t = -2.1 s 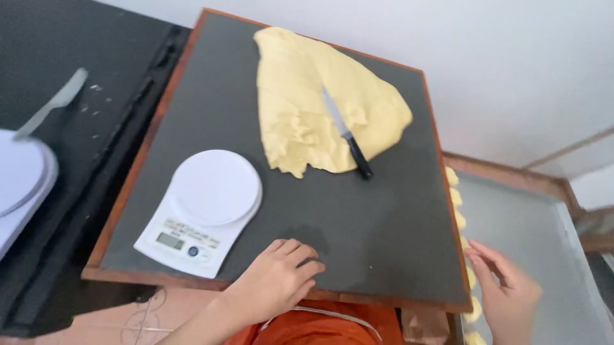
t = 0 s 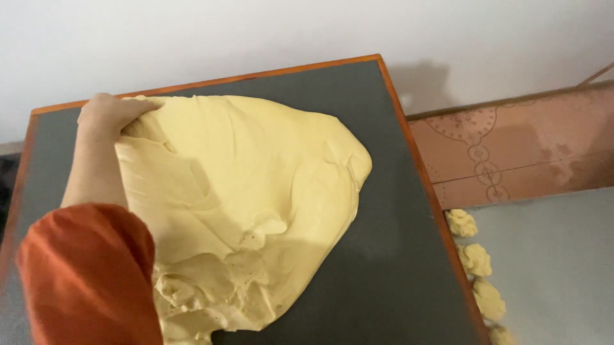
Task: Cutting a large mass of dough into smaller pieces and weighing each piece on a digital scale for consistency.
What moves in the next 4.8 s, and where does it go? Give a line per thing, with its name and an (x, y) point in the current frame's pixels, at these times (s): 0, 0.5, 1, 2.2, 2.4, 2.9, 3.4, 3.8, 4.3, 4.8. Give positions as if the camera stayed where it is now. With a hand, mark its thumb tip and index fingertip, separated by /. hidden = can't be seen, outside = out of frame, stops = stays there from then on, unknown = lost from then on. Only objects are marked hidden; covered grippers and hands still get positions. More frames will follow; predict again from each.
large mass of yellow dough: (245, 206) (238, 217) (236, 228) (252, 186) (228, 203) (242, 222) (222, 240) (247, 220) (251, 242) (264, 237)
left hand: (163, 104)/(127, 111) (144, 121)/(129, 126) outside (210, 113)/(189, 94) (223, 139)/(220, 114) (374, 342)/(346, 303) outside/(275, 334) (161, 247)/(120, 190) (206, 321)/(188, 329) outside

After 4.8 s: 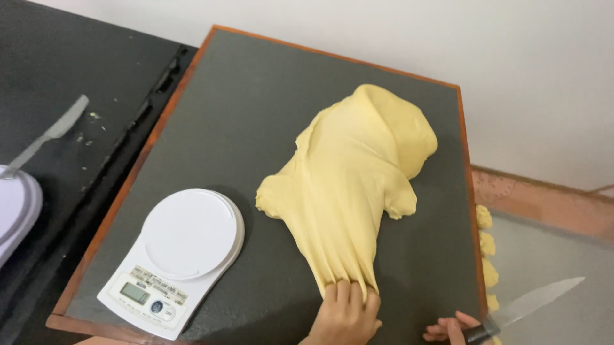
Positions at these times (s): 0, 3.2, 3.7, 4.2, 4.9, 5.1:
large mass of yellow dough: (347, 172) (350, 193) (391, 193) (378, 183) (352, 188) (358, 190)
black-handled kitchen knife: hidden hidden hidden outside (510, 326) (514, 326)
left hand: (375, 317)/(366, 295) (444, 108)/(416, 82) (505, 175)/(489, 144) (426, 232)/(441, 191) (416, 297)/(411, 228) (421, 298)/(426, 233)

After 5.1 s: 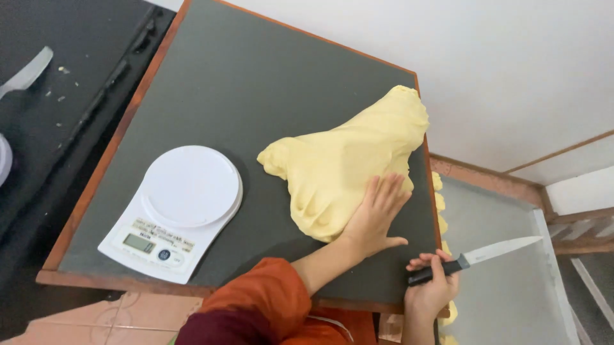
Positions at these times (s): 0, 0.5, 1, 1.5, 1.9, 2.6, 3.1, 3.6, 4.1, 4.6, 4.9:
large mass of yellow dough: (345, 163) (350, 157) (355, 161) (354, 159) (363, 170) (357, 171) (357, 171) (357, 169) (354, 180) (350, 185) (345, 183)
black-handled kitchen knife: (472, 259) (470, 253) (468, 253) (468, 259) (468, 252) (394, 235) (241, 205) (369, 255) (259, 244) (254, 250) (275, 274)
white digital scale: (178, 211) (178, 211) (178, 211) (178, 211) (178, 211) (184, 202) (172, 177) stops
left hand: (406, 245)/(411, 192) (426, 233)/(430, 179) (288, 173)/(285, 131) (280, 149)/(284, 142) (284, 237)/(287, 229) (167, 284)/(122, 209) (176, 250)/(123, 198) (270, 212)/(275, 194) (240, 264)/(248, 251) (243, 266)/(248, 258) (264, 300)/(232, 248)
right hand: (435, 256)/(438, 252) (433, 251)/(435, 248) (431, 252)/(434, 247) (433, 255)/(436, 253) (430, 251)/(435, 248) (353, 249)/(355, 247) (224, 238)/(216, 238) (353, 279)/(341, 272) (286, 297)/(272, 260) (283, 302)/(271, 268) (298, 332)/(289, 289)

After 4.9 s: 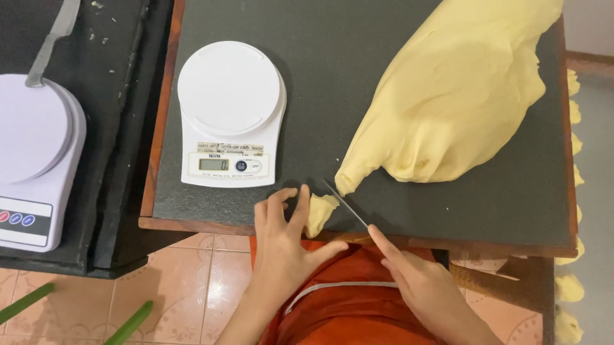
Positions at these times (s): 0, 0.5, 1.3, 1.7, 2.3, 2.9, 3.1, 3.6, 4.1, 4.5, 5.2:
black-handled kitchen knife: (353, 211) (429, 171) (369, 192) (367, 214) (435, 185) (428, 194) (435, 202) (445, 212) (341, 153) (473, 169) (350, 71)
small piece of yellow dough: (319, 213) (229, 103) (228, 88) (228, 88) (228, 88) (247, 66) (255, 56) (298, 137) (331, 198) (324, 191) (322, 137)
small piece of yellow dough: hidden hidden hidden (327, 207) (244, 238) (241, 67) (213, 76) (213, 76) (213, 76) (213, 76) (211, 70)
left hand: (348, 241)/(307, 188) (241, 112)/(221, 80) (326, 207)/(344, 216) (331, 247)/(326, 220) (238, 214)/(259, 228) (244, 79)/(235, 66) (245, 65)/outside (368, 170)/(368, 152) (337, 186)/(348, 180) (338, 214)/(328, 183) (248, 97)/(213, 40)
right hand: (385, 269)/(371, 227) (424, 214)/(442, 182) (397, 247)/(391, 215) (406, 278)/(393, 238) (435, 228)/(452, 187) (427, 241)/(443, 208) (434, 246)/(453, 217) (442, 257)/(462, 228) (364, 214)/(363, 177) (464, 212)/(494, 167) (325, 118)/(318, 107)

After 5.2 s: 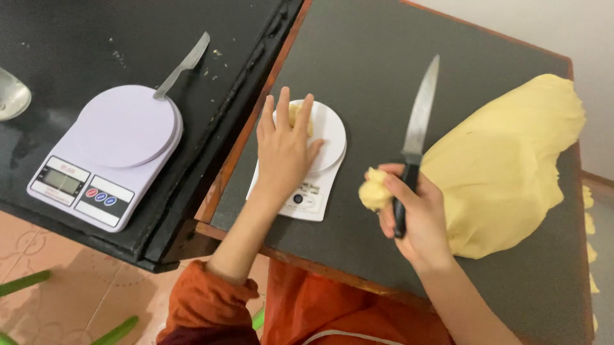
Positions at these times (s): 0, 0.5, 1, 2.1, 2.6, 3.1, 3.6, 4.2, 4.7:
black-handled kitchen knife: (414, 144) (407, 162) (374, 256) (377, 246) (394, 265) (402, 270) (360, 248) (378, 252) (430, 270)
small piece of yellow dough: (375, 190) (325, 143) (325, 143) (334, 123) (340, 241) (358, 237) (333, 251) (323, 270) (339, 258)
small piece of yellow dough: (298, 118) (359, 229) (366, 232) hidden (293, 127) stops
left hand: (318, 144)/(309, 98) (356, 236)/(363, 212) (357, 233)/(356, 238) (329, 126)/(331, 117) (339, 216)/(355, 227) (364, 234)/(362, 229) (363, 250)/(360, 243) (366, 272)/(344, 277) (353, 266)/(359, 246)
right hand: (386, 175)/(381, 165) (404, 197)/(380, 206) (411, 328)/(393, 282) (402, 301)/(393, 267) (413, 313)/(409, 276) (416, 323)/(418, 289) (384, 311)/(376, 272) (396, 304)/(392, 266) (439, 319)/(444, 277)

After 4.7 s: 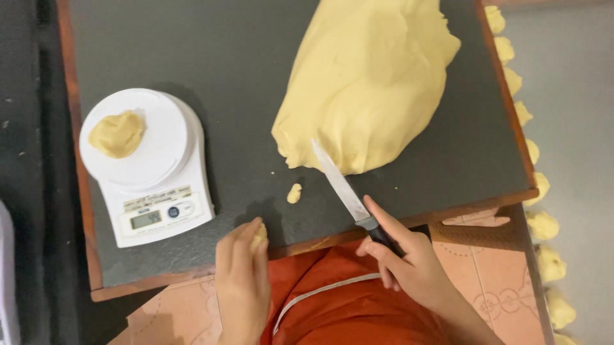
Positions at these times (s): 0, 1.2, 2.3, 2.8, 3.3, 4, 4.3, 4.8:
large mass of yellow dough: (365, 81) (360, 58) stops
black-handled kitchen knife: (349, 198) (327, 180) (312, 124) (54, 52) (414, 107) (329, 179) (268, 148) (331, 165)
small piece of yellow dough: (259, 235) (481, 158) stops
small piece of yellow dough: (117, 134) (117, 134) (117, 134) (59, 150) (273, 173) (266, 178) (265, 189) (266, 211)
small piece of yellow dough: hidden (285, 175) (316, 186) (121, 134) stops
left hand: (262, 245)/(258, 222) (273, 184)/(279, 181) (180, 151)/(126, 126) (36, 158)/(37, 139) (286, 163)/(272, 147) (276, 163)/(275, 170) (272, 174)/(273, 176) (267, 210)/(260, 214)
right hand: (372, 244)/(366, 197) (354, 225)/(345, 192) (305, 185)/(296, 177) (84, 116)/(73, 90) (379, 166)/(371, 143) (361, 226)/(353, 183) (312, 201)/(296, 164) (361, 212)/(357, 175)

